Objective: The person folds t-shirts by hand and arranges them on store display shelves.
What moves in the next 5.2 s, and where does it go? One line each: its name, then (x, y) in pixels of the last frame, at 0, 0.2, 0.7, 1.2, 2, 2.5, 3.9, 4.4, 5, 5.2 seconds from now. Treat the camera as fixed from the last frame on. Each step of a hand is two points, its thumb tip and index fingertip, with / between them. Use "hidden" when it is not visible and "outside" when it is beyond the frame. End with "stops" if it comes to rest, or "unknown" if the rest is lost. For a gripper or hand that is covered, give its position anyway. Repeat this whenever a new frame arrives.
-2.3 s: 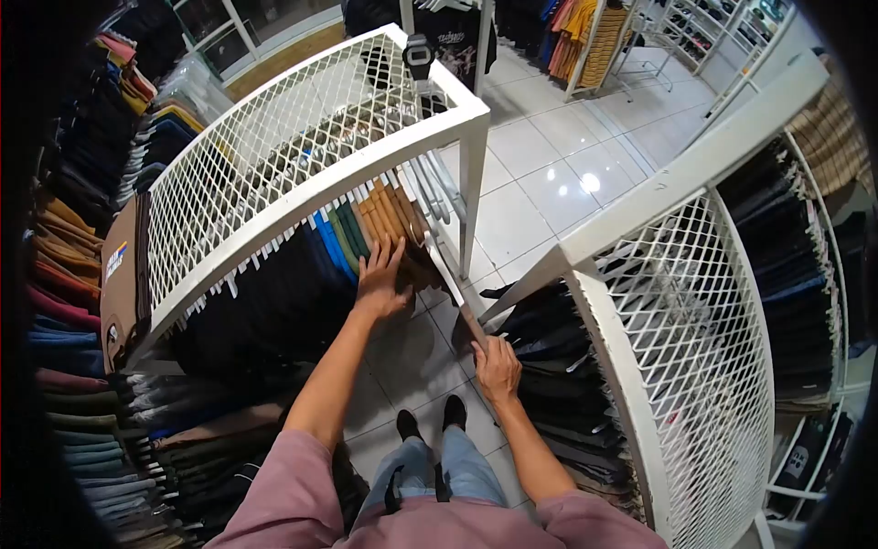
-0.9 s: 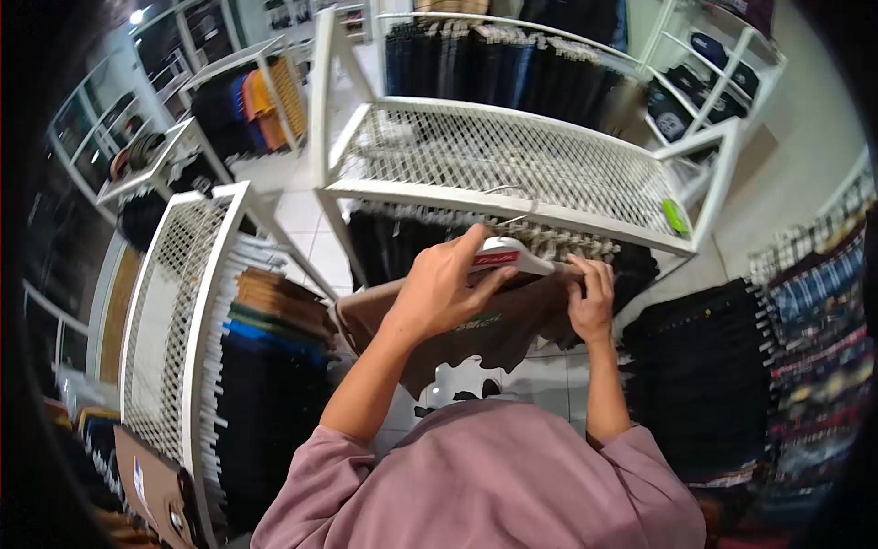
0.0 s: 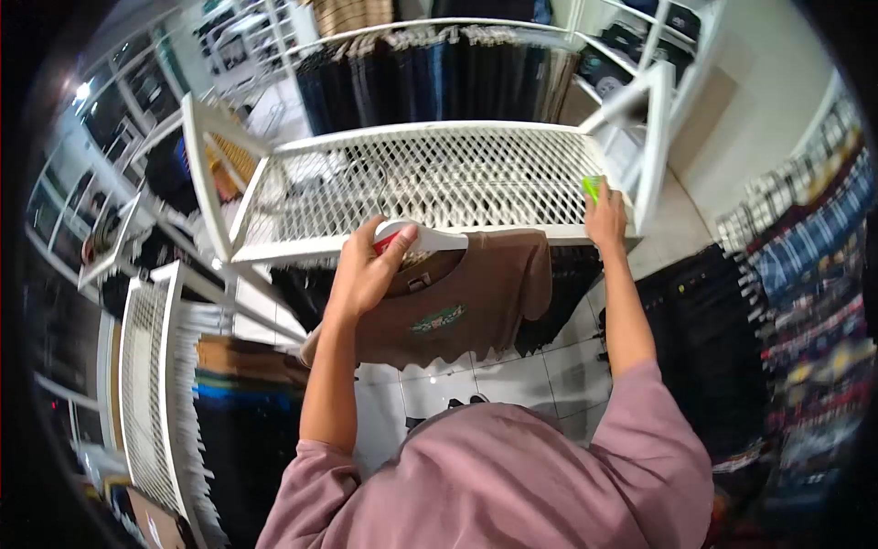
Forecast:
brown t-shirt with green print: (446, 305) (396, 317) (315, 395) (288, 419) (297, 400) (301, 405) (279, 411) (246, 413) (236, 421) (241, 420)
white hanger with red label: (401, 237) (336, 264) (240, 372) (225, 404) (235, 384) (238, 388) (257, 427) (278, 415) (267, 420) (269, 429)
green lint brush: (593, 188) (508, 219) (387, 265) (354, 281) (331, 304) (357, 289) (316, 294) (265, 335) (246, 353) (298, 273)
left hand: (414, 231)/(398, 236) (342, 253)/(342, 270) (225, 367)/(242, 370) (213, 397)/(230, 398) (225, 378)/(241, 382) (229, 385)/(242, 390) (264, 434)/(246, 409) (276, 434)/(273, 403) (271, 438)/(269, 410) (269, 444)/(262, 416)
right hand: (584, 200)/(597, 182) (500, 229)/(527, 193) (388, 268)/(414, 230) (357, 281)/(382, 241) (343, 308)/(355, 264) (363, 289)/(379, 250) (324, 291)/(335, 251) (292, 334)/(280, 291) (279, 351)/(254, 311) (307, 272)/(310, 237)

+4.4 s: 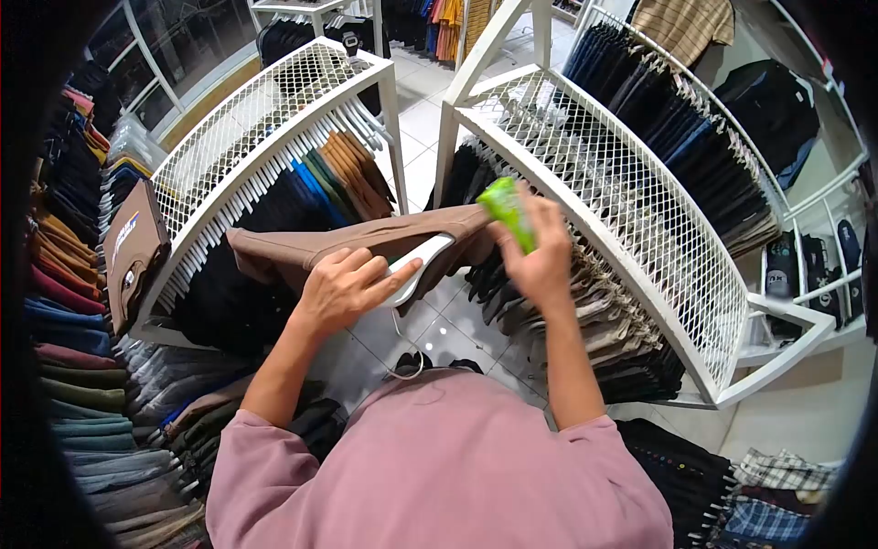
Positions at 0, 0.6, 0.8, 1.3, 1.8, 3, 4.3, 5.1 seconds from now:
brown t-shirt with green print: (377, 240) (363, 239) (369, 242) (372, 246) (363, 239) (385, 290) (362, 239) (363, 289)
white hanger with red label: (409, 272) (398, 267) (390, 276) (387, 274) (389, 266) (370, 276) (303, 182) (342, 196)
green lint brush: (508, 211) (480, 206) (553, 190) (535, 197) (508, 200) (530, 218) (506, 176) (453, 202)
left hand: (383, 283)/(422, 260) (376, 282)/(417, 264) (365, 285)/(404, 262) (365, 286)/(402, 264) (364, 276)/(401, 257) (349, 284)/(379, 257) (288, 177)/(307, 190) (330, 189)/(347, 201)
right hand: (500, 227)/(525, 185) (474, 226)/(492, 176) (543, 193)/(567, 171) (524, 202)/(547, 175) (501, 213)/(519, 175) (526, 224)/(543, 197) (482, 177)/(522, 165) (433, 214)/(473, 169)

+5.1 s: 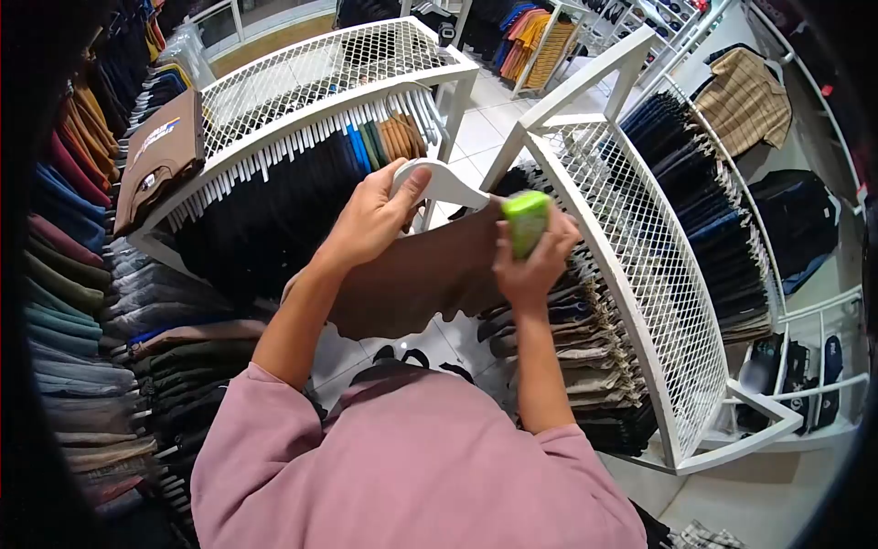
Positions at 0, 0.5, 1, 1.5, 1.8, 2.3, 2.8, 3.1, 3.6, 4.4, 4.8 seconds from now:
brown t-shirt with green print: (418, 274) (440, 260) (456, 262) (467, 276) (442, 246) (443, 235) (464, 242) (523, 268) (602, 390) (547, 332) (443, 328)
white hanger with red label: (428, 178) (424, 193) (415, 210) (443, 257) (460, 269) (460, 272) (472, 277) (518, 299) (620, 354) (586, 267) (468, 195)
green lint brush: (525, 221) (565, 232) (581, 248) (595, 253) (578, 240) (591, 233) (608, 252) (631, 306) (695, 434) stops
left hand: (424, 168)/(427, 185) (423, 189)/(415, 196) (425, 213)/(412, 214) (419, 264)/(453, 241) (431, 268)/(469, 258) (431, 277)/(472, 269) (444, 279)/(486, 273) (487, 290)/(534, 291) (618, 363)/(623, 351) (592, 298)/(592, 254) (474, 217)/(455, 176)
right hand: (502, 225)/(553, 198) (545, 229)/(586, 219) (572, 244)/(604, 241) (586, 247)/(614, 240) (566, 237)/(595, 228) (584, 238)/(604, 217) (600, 256)/(617, 239) (626, 308)/(643, 300) (688, 433)/(703, 438) (586, 362)/(588, 356) (452, 299)/(468, 276)

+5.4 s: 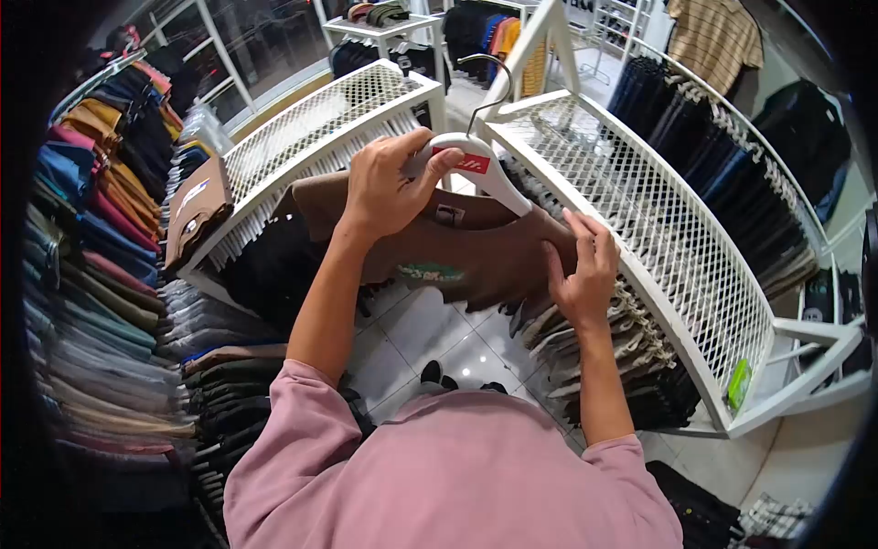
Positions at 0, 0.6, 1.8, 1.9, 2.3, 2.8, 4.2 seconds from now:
brown t-shirt with green print: (446, 254) (604, 299) (647, 229) (648, 228) (645, 225) (641, 224) (638, 218)
white hanger with red label: (466, 162) (655, 244) (706, 173) (706, 173) (701, 175) (683, 202) hidden
left hand: (461, 156)/(434, 158) (550, 220)/(539, 196) (663, 151)/(646, 144) (664, 150)/(646, 143) (655, 140)/(642, 146) stops
right hand: (551, 242)/(569, 211) (680, 333)/(695, 328) (717, 202)/(724, 205) (711, 197)/(719, 197) (706, 196)/(712, 189) (705, 220)/(706, 223) (677, 177)/(672, 185)

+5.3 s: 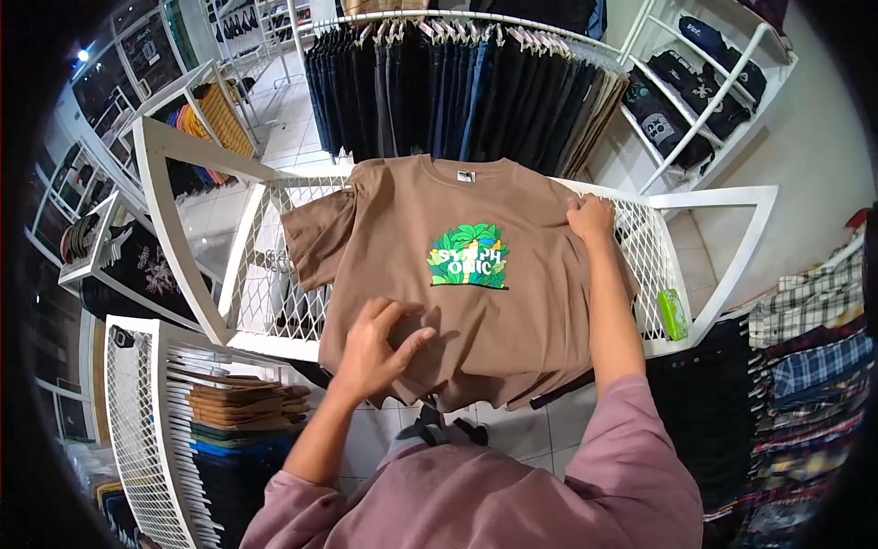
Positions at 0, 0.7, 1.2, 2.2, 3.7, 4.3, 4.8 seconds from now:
brown t-shirt with green print: (464, 274) (466, 280) (464, 282) (463, 293) (474, 338) (470, 289) (470, 282)
white hanger with red label: hidden hidden hidden hidden hidden (450, 377) (500, 398)
left hand: (430, 333)/(415, 311) (446, 346)/(426, 328) (450, 353)/(424, 329) (455, 429)/(429, 430) (431, 432)/(411, 384) (421, 354)/(429, 339) (414, 339)/(424, 313)
right hand: (573, 201)/(585, 204) (572, 206)/(588, 214) (519, 208)/(534, 215) (558, 354)/(562, 344) (556, 431)/(571, 406) (469, 374)/(490, 374) (498, 433)/(514, 420)

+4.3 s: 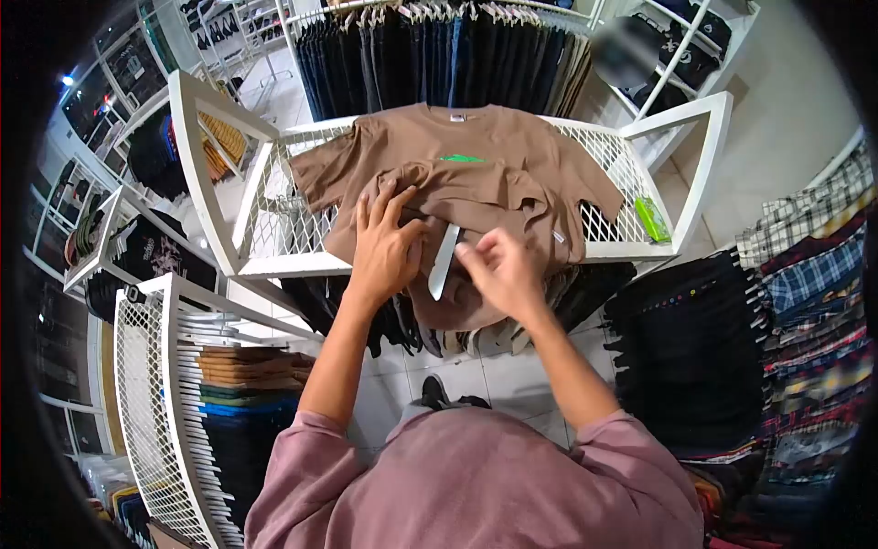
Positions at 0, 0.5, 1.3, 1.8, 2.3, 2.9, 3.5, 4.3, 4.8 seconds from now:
white hanger with red label: (444, 258) (492, 273) (457, 299) (331, 425) (241, 375) (217, 352) (222, 349) (204, 346) (215, 336)
left hand: (417, 237)/(423, 222) (411, 237)/(418, 213) (470, 321)/(465, 316) (324, 432)/(324, 421) (282, 400)/(258, 383) (260, 386)/(248, 367) (254, 371)/(250, 359) (208, 356)/(213, 347) (208, 347)/(216, 339)
right hand: (461, 249)/(481, 256) (495, 314)/(509, 301) (494, 416)/(487, 386) (457, 390)/(451, 357) (328, 387)/(316, 377) (282, 365)/(273, 356) (256, 351)/(252, 344) (211, 344)/(210, 340) (220, 335)/(227, 333)

